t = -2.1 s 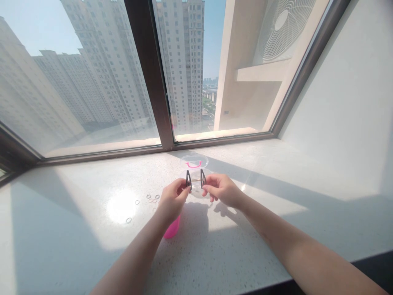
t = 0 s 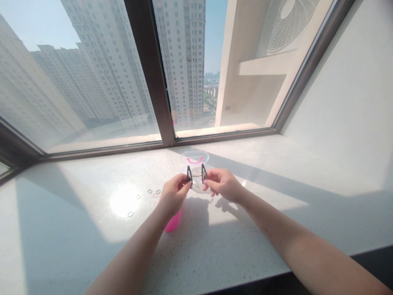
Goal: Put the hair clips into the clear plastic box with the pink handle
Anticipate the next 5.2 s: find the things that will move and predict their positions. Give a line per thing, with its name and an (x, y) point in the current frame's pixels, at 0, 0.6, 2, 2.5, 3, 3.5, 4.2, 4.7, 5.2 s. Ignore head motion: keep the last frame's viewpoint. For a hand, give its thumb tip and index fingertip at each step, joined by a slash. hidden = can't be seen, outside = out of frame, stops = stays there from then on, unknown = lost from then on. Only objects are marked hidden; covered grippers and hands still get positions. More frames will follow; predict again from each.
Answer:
black snap hair clip: (190, 176) (190, 176) (189, 176) (189, 175) (189, 175) (189, 175) (192, 177) (196, 180) (198, 180)
black snap hair clip: (204, 174) (204, 174) (204, 173) (204, 173) (204, 173) (204, 173) (203, 176) (199, 180) (198, 179)
left hand: (191, 183)/(193, 183) (191, 183)/(192, 183) (190, 184)/(193, 182) (190, 183)/(193, 182) (190, 183)/(192, 183) (191, 183)/(192, 183) (193, 185)/(194, 184) (197, 188)/(203, 189) (201, 193)/(204, 193)
right hand: (204, 183)/(203, 184) (204, 182)/(203, 184) (205, 182)/(204, 184) (205, 182)/(204, 183) (205, 182)/(204, 184) (205, 182)/(203, 184) (204, 185)/(201, 187) (201, 189)/(200, 194) (199, 186)/(203, 194)

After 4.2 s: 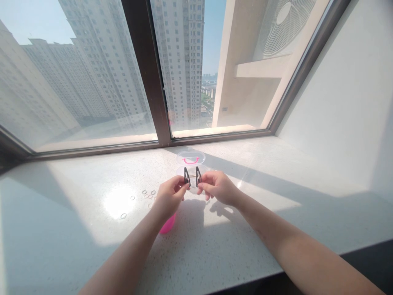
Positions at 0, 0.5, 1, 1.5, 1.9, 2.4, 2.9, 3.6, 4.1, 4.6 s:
black snap hair clip: (187, 178) (192, 181) (194, 181) (194, 181) (194, 180) (198, 186) (194, 180) (194, 176) stops
black snap hair clip: (198, 177) (194, 180) (194, 180) (195, 180) (195, 179) (199, 186) (194, 180) (195, 176) stops
left hand: (189, 185)/(190, 185) (193, 189)/(198, 190) (197, 194)/(200, 194) (198, 195)/(200, 195) (196, 192)/(200, 193) (196, 193)/(200, 193) (187, 181)/(190, 179) (162, 170)/(164, 169) (168, 178)/(167, 182) (170, 182)/(166, 186)
right hand: (199, 186)/(197, 188) (196, 190)/(196, 195) (195, 187)/(199, 195) (195, 186)/(200, 197) (196, 187)/(199, 187) (201, 181)/(201, 181) (203, 181)/(201, 181) (204, 175)/(200, 176) (203, 177)/(201, 175) (205, 172)/(202, 174)

